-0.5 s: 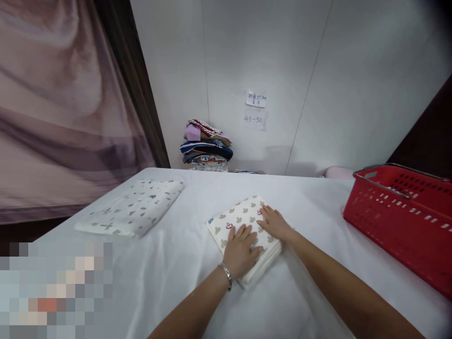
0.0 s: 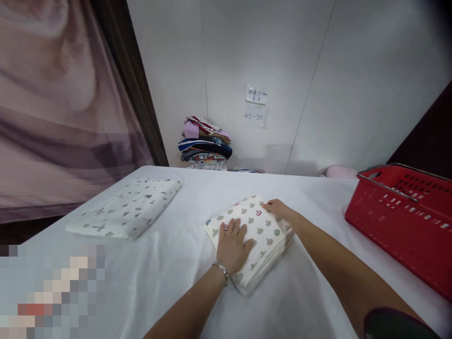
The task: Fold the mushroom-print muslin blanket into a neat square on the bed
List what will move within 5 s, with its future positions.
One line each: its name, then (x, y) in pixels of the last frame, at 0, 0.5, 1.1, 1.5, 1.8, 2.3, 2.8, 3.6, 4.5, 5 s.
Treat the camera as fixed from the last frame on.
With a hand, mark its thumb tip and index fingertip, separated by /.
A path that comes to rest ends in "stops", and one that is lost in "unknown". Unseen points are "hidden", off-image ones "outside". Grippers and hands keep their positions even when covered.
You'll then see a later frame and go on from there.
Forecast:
cream mushroom-print muslin blanket: (249, 237) (248, 238) (248, 236) (223, 230) (222, 230) (224, 231) stops
left hand: (252, 240)/(247, 227) (252, 241)/(248, 227) (222, 224)/(208, 219) (204, 206)/(196, 195) (240, 227)/(236, 214) (244, 233)/(241, 220) (261, 244)/(254, 223) (249, 238)/(250, 223) (257, 244)/(257, 226) (261, 245)/(258, 227)
right hand: (262, 206)/(267, 211) (264, 207)/(267, 210) (273, 214)/(278, 222) (260, 237)/(262, 244) (264, 234)/(265, 236) (257, 226)/(262, 229) (257, 230)/(259, 234) (257, 231)/(258, 236) (261, 227)/(262, 232) (259, 229)/(261, 233)

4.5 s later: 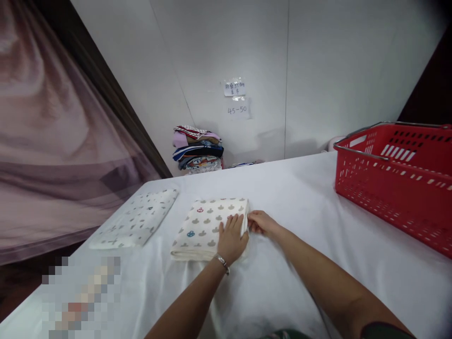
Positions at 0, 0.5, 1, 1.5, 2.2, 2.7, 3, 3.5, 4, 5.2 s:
left hand: (243, 233)/(243, 216) (246, 233)/(244, 217) (255, 236)/(248, 220) (239, 229)/(234, 217) (239, 222)/(234, 212) (241, 221)/(235, 211) (240, 211)/(234, 203) stops
right hand: (247, 217)/(248, 221) (246, 219)/(248, 222) (248, 217)/(250, 222) (247, 218)/(248, 222) (247, 216)/(248, 218) (247, 214)/(249, 215) (245, 208)/(246, 210) (245, 204)/(247, 210) (245, 204)/(247, 207) (249, 205)/(248, 202)

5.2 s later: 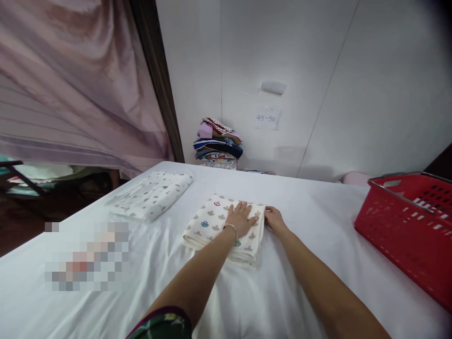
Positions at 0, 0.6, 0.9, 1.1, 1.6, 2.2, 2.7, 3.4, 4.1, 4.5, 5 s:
cream mushroom-print muslin blanket: (227, 227) (230, 228) (231, 228) (230, 229) (229, 228) (252, 232) stops
left hand: (256, 217)/(251, 206) (237, 215)/(231, 205) (230, 219)/(225, 209) (226, 214)/(222, 207) (199, 221)/(196, 224) (220, 245)/(217, 243) (228, 256)/(223, 260) (230, 278)/(234, 266) (242, 266)/(243, 264) (239, 265)/(242, 263) (238, 268)/(242, 265)
right hand: (262, 212)/(262, 209) (263, 215)/(262, 212) (264, 216)/(264, 211) (270, 214)/(269, 211) (248, 238)/(251, 225) (274, 224)/(279, 208) (248, 242)/(246, 226) (250, 258)/(243, 248) (296, 254)/(289, 245) stops

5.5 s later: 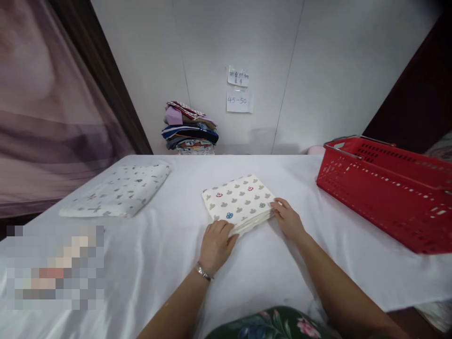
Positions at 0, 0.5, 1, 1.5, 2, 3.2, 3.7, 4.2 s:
left hand: (234, 234)/(235, 227) (234, 232)/(235, 229) (233, 233)/(233, 230) (233, 232)/(232, 229) (232, 232)/(233, 229) (229, 234)/(229, 231) (225, 239)/(226, 238) (212, 220)/(211, 226)
right hand: (278, 212)/(270, 205) (276, 213)/(269, 207) (273, 215)/(265, 209) (273, 220)/(273, 224) (267, 215)/(270, 221) (279, 206)/(279, 208) (258, 225)/(251, 216) (253, 219)/(247, 213)

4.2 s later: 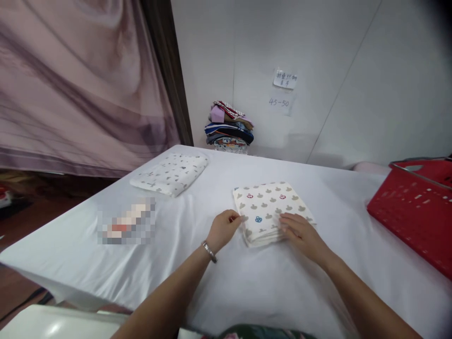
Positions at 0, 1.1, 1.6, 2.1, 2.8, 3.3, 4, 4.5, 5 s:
cream mushroom-print muslin blanket: (271, 210) (274, 214) (278, 213) (269, 209) (262, 207) (261, 205) (264, 203) (259, 202) (259, 201)
left hand: (242, 217)/(240, 223) (252, 196)/(247, 188) (248, 192)/(237, 189) (243, 189)/(235, 182) (251, 201)/(247, 191) (237, 211)/(227, 201) (252, 214)/(249, 198) (292, 218)/(293, 204) (291, 214)/(289, 202)
right hand: (284, 228)/(277, 220) (277, 201)/(276, 192) (288, 191)/(292, 187) unknown

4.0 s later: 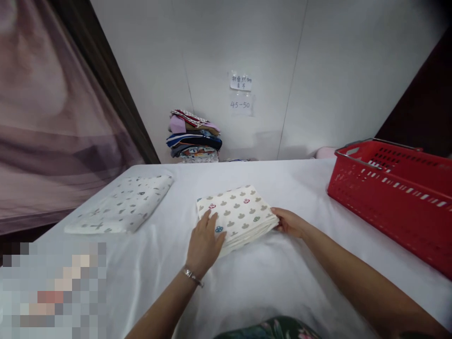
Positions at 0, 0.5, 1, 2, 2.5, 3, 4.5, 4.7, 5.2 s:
cream mushroom-print muslin blanket: (235, 217) (231, 216) (231, 215) (233, 215) (233, 215) (235, 215) (238, 216) (229, 208) (226, 209)
left hand: (224, 233)/(218, 216) (266, 224)/(265, 209) (263, 220)/(261, 208) (271, 226)/(267, 217) (269, 230)/(267, 221) (236, 233)/(234, 223) (208, 205)/(202, 203) (200, 202)/(193, 203) (198, 219)/(199, 221)
right hand: (270, 210)/(269, 214) (275, 206)/(272, 211) (274, 212)/(272, 204) (275, 221)/(273, 206) (271, 219)/(273, 207) (269, 216)/(268, 216) (252, 204)/(255, 197) (246, 193)/(251, 182) (220, 240)/(215, 228)

